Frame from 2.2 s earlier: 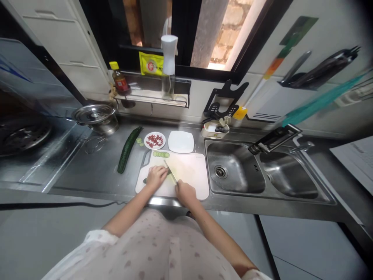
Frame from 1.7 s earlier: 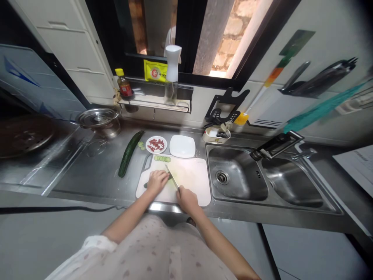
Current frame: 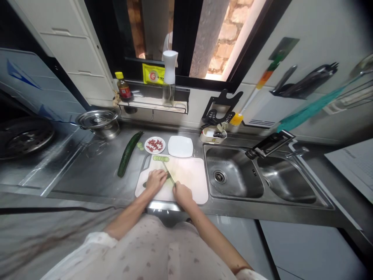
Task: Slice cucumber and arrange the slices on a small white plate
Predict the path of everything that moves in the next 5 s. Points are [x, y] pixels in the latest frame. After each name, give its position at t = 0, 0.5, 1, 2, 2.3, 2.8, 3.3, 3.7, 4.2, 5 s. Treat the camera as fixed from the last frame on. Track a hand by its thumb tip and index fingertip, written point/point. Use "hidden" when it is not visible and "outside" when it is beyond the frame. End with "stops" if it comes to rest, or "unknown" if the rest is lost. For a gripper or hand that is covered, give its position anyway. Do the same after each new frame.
kitchen knife with black handle: [173, 179] [176, 186] [173, 180] [179, 192] [181, 195] [187, 187] [188, 189] [188, 191] [191, 188] [191, 187]
thin cucumber slice: hidden hidden hidden hidden hidden [179, 178] [178, 178] [177, 180] [167, 163] [169, 160]
right hand: [176, 187]/[176, 187] [180, 195]/[180, 196] [176, 188]/[177, 189] [184, 201]/[184, 202] [186, 203]/[187, 203] [194, 201]/[195, 198] [193, 200]/[195, 197] [193, 202]/[195, 199] [199, 201]/[200, 201] [198, 199]/[199, 200]

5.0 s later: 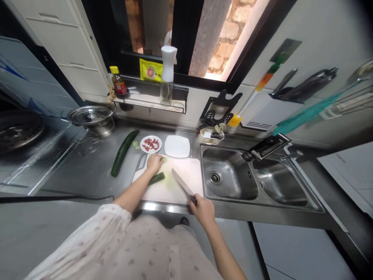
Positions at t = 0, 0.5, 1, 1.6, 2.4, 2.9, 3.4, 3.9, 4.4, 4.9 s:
kitchen knife with black handle: [186, 188] [185, 189] [186, 181] [176, 184] [171, 184] [171, 186] [173, 189] [169, 183] [171, 188] [170, 185]
left hand: [163, 160]/[163, 160] [164, 159]/[163, 158] [154, 163]/[154, 162] [160, 175]/[161, 174] stops
right hand: [193, 201]/[194, 201] [191, 200]/[192, 201] [189, 191]/[190, 191] [178, 192]/[179, 195] [174, 193]/[176, 195] [175, 197]/[176, 198] [177, 199]/[178, 201] [173, 194]/[174, 194] stops

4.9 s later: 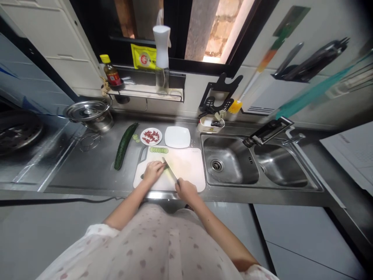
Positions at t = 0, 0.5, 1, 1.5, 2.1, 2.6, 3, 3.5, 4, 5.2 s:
kitchen knife with black handle: [173, 174] [170, 170] [170, 172] [171, 173] [170, 172] [170, 170] [171, 173] [167, 167] [174, 176] [175, 181]
right hand: [177, 183]/[178, 184] [174, 179]/[175, 180] [175, 181]/[176, 181] [175, 181]/[176, 182] [175, 180]/[176, 181] [173, 178]/[174, 179] [174, 180]/[175, 180] [170, 173]/[171, 173] [177, 185]/[178, 185] [179, 190]/[180, 190]

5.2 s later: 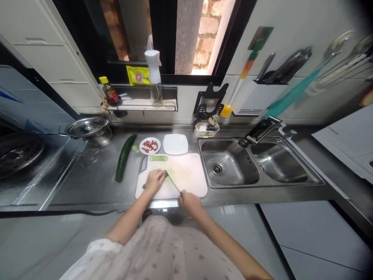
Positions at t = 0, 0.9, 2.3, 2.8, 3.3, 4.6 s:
kitchen knife with black handle: [177, 187] [188, 180] [189, 178] stops
short cut cucumber piece: [154, 181] [156, 179] [159, 179] [159, 179] [159, 178] [134, 172]
thin cucumber slice: hidden [178, 173] [167, 158] stops
left hand: [164, 174]/[166, 174] [165, 168]/[165, 166] [165, 157]/[166, 157] [165, 158]/[165, 158] [160, 181]/[159, 173] [136, 169]/[133, 169]
right hand: [182, 196]/[182, 196] [197, 190]/[194, 182] [195, 187]/[196, 186] [196, 186]/[196, 187] stops

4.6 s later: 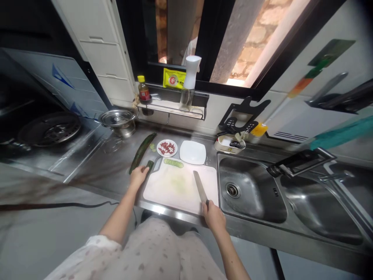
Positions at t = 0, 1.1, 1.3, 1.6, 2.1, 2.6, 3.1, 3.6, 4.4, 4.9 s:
kitchen knife with black handle: [202, 191] [202, 192] [202, 191] [202, 191] [186, 196] [185, 195] [185, 195] [183, 191] stops
thin cucumber slice: [181, 165] [181, 166] [181, 167] [175, 175] [170, 177] stops
left hand: [149, 168]/[146, 167] [179, 166]/[180, 164] [179, 166]/[179, 165] [174, 174]/[173, 173] [167, 175]/[167, 173] stops
right hand: [205, 203]/[206, 207] [205, 204]/[206, 207] [205, 204]/[206, 208] [205, 203]/[206, 207] [192, 207]/[193, 208] [191, 206]/[192, 208] [191, 204]/[193, 205] [190, 201]/[190, 202] [190, 201]/[189, 201] [193, 198]/[191, 197]

